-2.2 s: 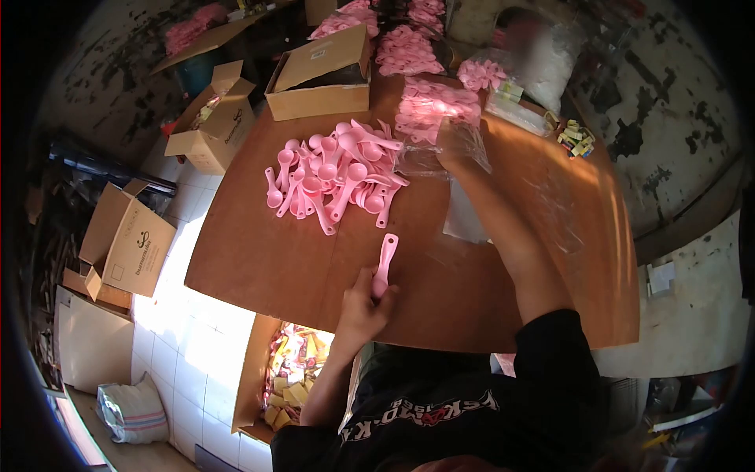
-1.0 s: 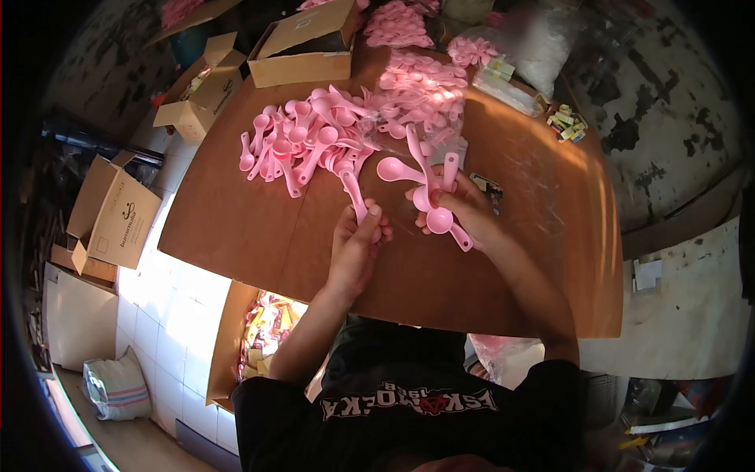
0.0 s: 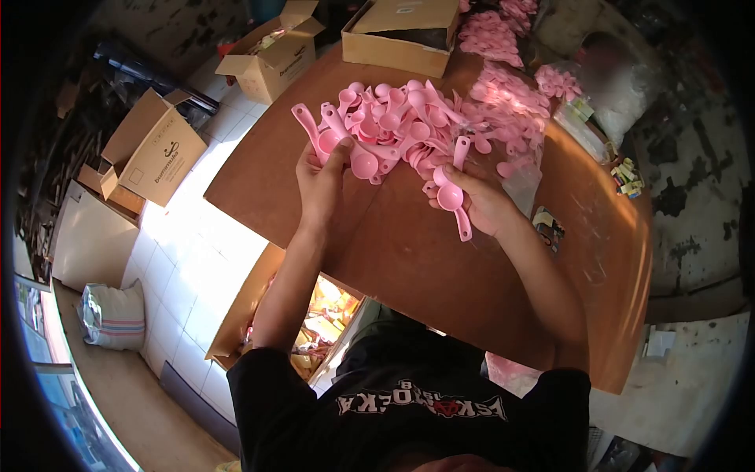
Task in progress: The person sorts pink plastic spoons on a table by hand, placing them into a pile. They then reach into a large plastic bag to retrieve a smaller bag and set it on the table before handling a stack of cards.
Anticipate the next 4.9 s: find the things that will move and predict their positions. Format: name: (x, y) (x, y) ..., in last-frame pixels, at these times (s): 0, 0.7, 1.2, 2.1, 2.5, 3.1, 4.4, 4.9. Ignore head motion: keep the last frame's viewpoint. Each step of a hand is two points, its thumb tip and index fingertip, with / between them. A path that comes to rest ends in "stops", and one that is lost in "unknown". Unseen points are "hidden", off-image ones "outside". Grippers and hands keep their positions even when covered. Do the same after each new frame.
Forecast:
pink plastic spoon: (314, 136) (371, 70) hidden hidden hidden hidden hidden hidden
bunch of pink spoons: (451, 189) (407, 87) hidden hidden hidden hidden hidden hidden
bunch of pink spoons: hidden hidden hidden hidden (499, 148) (512, 192) (389, 200) (385, 206)
pink plastic spoon: hidden hidden hidden hidden hidden hidden (522, 159) (501, 160)
left hand: (343, 137)/(346, 133) (386, 88)/(370, 82) (391, 96)/(370, 79) (436, 227)/(428, 189) (459, 247)/(456, 207) (514, 218)/(514, 175) (394, 187)/(399, 190) (394, 191)/(395, 196)
right hand: (447, 166)/(434, 163) (401, 88)/(419, 78) (496, 150)/(510, 132) (502, 139)/(496, 119) (515, 146)/(509, 134) (503, 219)/(494, 209) (425, 247)/(413, 212) (502, 165)/(501, 156)

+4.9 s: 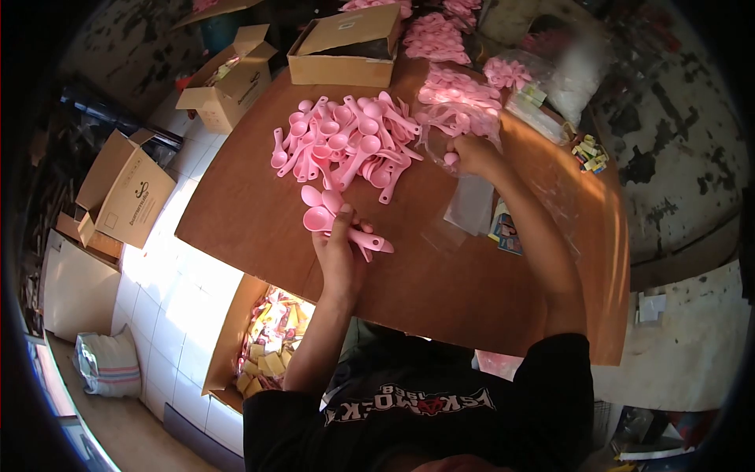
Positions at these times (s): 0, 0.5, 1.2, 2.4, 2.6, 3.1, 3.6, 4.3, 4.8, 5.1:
bunch of pink spoons: (339, 222) (320, 188) (318, 105) hidden hidden hidden hidden hidden hidden hidden
pink plastic spoon: (452, 158) (424, 144) hidden hidden hidden hidden hidden hidden hidden hidden
bunch of pink spoons: hidden hidden hidden (439, 136) (440, 146) (430, 195) (401, 183) (371, 174) (349, 119) (338, 110)
left hand: (344, 206)/(347, 211) (334, 176)/(331, 167) (339, 111)/(317, 87) (425, 218)/(418, 175) (430, 227)/(418, 183) (434, 181)/(445, 183) (388, 175)/(397, 166) (352, 172)/(358, 152) (328, 138)/(339, 133) (332, 128)/(338, 122)
right hand: (455, 164)/(453, 155) (421, 159)/(424, 142) (424, 152)/(429, 153) (443, 148)/(446, 129) (435, 155)/(441, 136) (430, 198)/(426, 177) (423, 182)/(422, 164) (392, 175)/(397, 153) (376, 101)/(382, 92) (358, 111)/(363, 93)

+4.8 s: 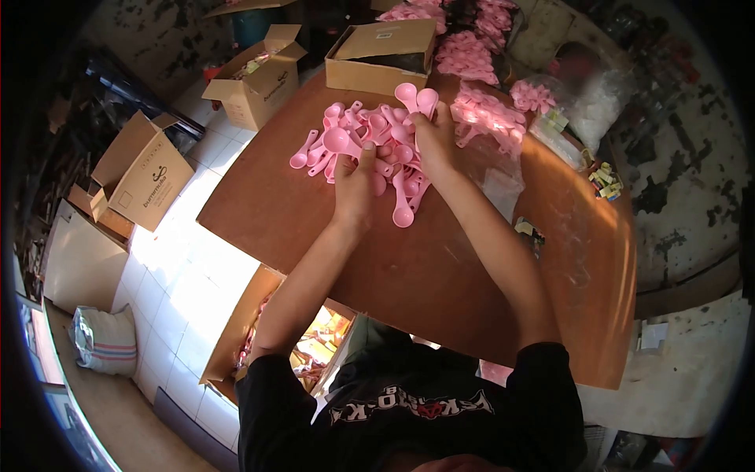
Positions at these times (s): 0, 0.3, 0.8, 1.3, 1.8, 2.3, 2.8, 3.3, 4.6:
bunch of pink spoons: (389, 127) (376, 118) hidden hidden hidden hidden hidden hidden hidden
pink plastic spoon: (401, 201) (401, 201) (401, 201) (401, 201) (404, 207) (410, 214) (416, 210) (426, 191) hidden
bunch of pink spoons: hidden hidden hidden hidden hidden (482, 178) (488, 191) (438, 206) (359, 112)
left hand: (368, 143)/(378, 140) (370, 135)/(376, 130) (373, 116)/(378, 100) (366, 198)/(377, 163) (396, 215)/(400, 187) (419, 205)/(424, 197) (425, 210)/(430, 201) (428, 200)/(425, 192) (387, 115)/(367, 104)
right hand: (415, 114)/(421, 105) (394, 121)/(400, 104) (462, 174)/(462, 163) (460, 116)/(466, 111) (474, 155)/(471, 136) (488, 193)/(485, 176) (495, 192)/(489, 183) (453, 212)/(443, 195) (451, 213)/(454, 201)

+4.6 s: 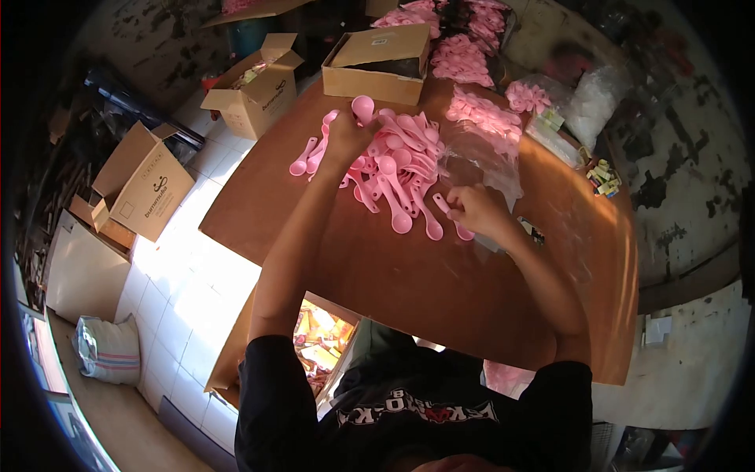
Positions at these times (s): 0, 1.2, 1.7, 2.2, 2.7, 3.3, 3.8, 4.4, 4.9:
pink plastic spoon: (452, 217) (443, 208) (388, 244) (390, 249) (392, 251) (391, 251) (405, 238) (361, 209) (357, 194)
bunch of pink spoons: hidden hidden hidden hidden hidden hidden (449, 222) (404, 192) (401, 179)
left hand: (384, 121)/(364, 110) (433, 234)/(436, 209) (382, 234)/(399, 231) (385, 241)/(400, 235) (387, 242)/(402, 238) (384, 243)/(400, 240) (429, 242)/(418, 236) (386, 206)/(373, 189) (381, 189)/(366, 173)
right hand: (451, 215)/(453, 203) (450, 214)/(449, 194) (469, 149)/(470, 141) (484, 135)/(488, 129) (473, 143)/(477, 133) (467, 154)/(474, 141) (442, 214)/(437, 202) (405, 191)/(408, 164) (398, 177)/(414, 144)

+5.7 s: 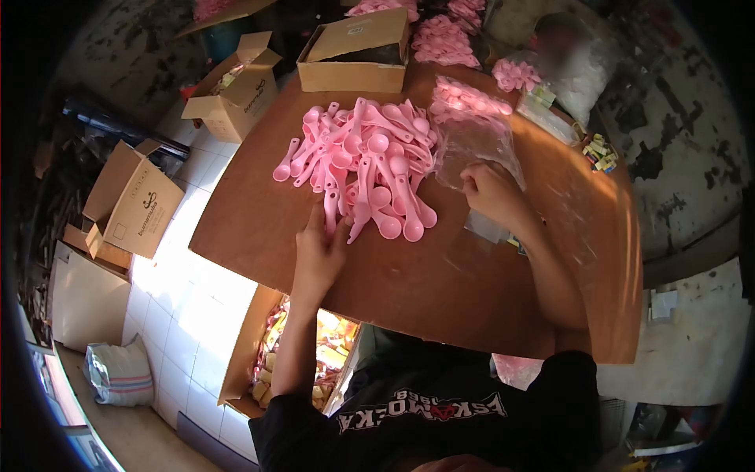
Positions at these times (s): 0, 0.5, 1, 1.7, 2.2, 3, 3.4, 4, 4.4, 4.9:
clear plastic bag of pink spoons: (474, 130) (474, 120) (473, 127) (486, 132) (471, 134) (471, 134) (473, 134) (479, 127) (475, 144) (491, 140)
pink plastic spoon: (332, 216) (336, 244) (335, 246) (323, 254) (362, 237) hidden hidden hidden hidden hidden
bunch of pink spoons: hidden hidden hidden (453, 169) (423, 218) (369, 166) hidden hidden hidden hidden
left hand: (348, 217)/(339, 212) (353, 239)/(348, 241) (353, 243)/(352, 237) (340, 249)/(337, 237) (377, 232)/(372, 212) (350, 172)/(311, 158) (366, 201)/(315, 166) (347, 272)/(318, 241) (410, 271)/(393, 238) (487, 176)/(471, 147)
right hand: (467, 188)/(463, 185) (464, 113)/(467, 100) (468, 115)/(469, 104) (479, 194)/(469, 173) (434, 229)/(419, 212) (412, 174)/(402, 158) (458, 151)/(464, 127) (472, 115)/(468, 108) (467, 124)/(471, 128) (484, 118)/(487, 119)

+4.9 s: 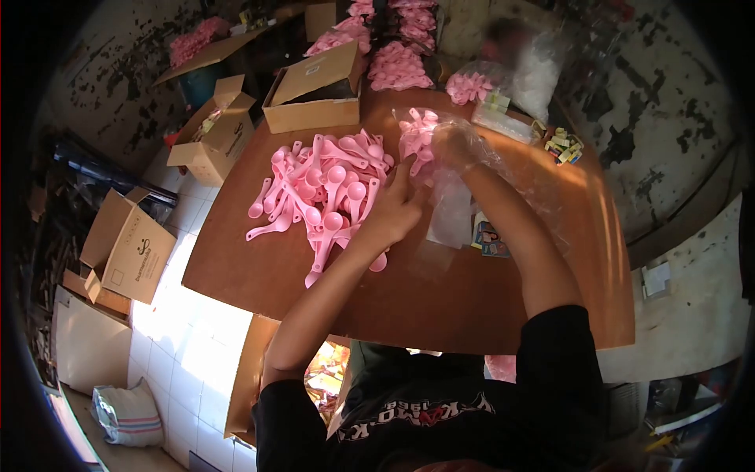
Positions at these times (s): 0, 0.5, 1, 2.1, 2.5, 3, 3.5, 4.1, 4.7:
clear plastic bag of pink spoons: (441, 153) (439, 167) (437, 172) (427, 166) (427, 166) (430, 174) (438, 164) (444, 166) (449, 164)
bunch of pink spoons: hidden (434, 195) (469, 233) (336, 171) (327, 144) hidden hidden hidden hidden
left hand: (427, 186)/(413, 163) (423, 138)/(423, 139) (394, 163)/(393, 150) (293, 192)/(291, 180) (314, 141)/(302, 144) (314, 158)/(288, 134) (366, 233)/(357, 203) (364, 233)/(355, 210) (380, 237)/(375, 213)
right hand: (438, 134)/(440, 134) (436, 198)/(436, 193) (471, 239)/(463, 236) (344, 179)/(340, 176) (338, 149)/(348, 147) (430, 217)/(433, 210) (432, 163)/(433, 149) (428, 178)/(425, 153) (427, 185)/(429, 169)

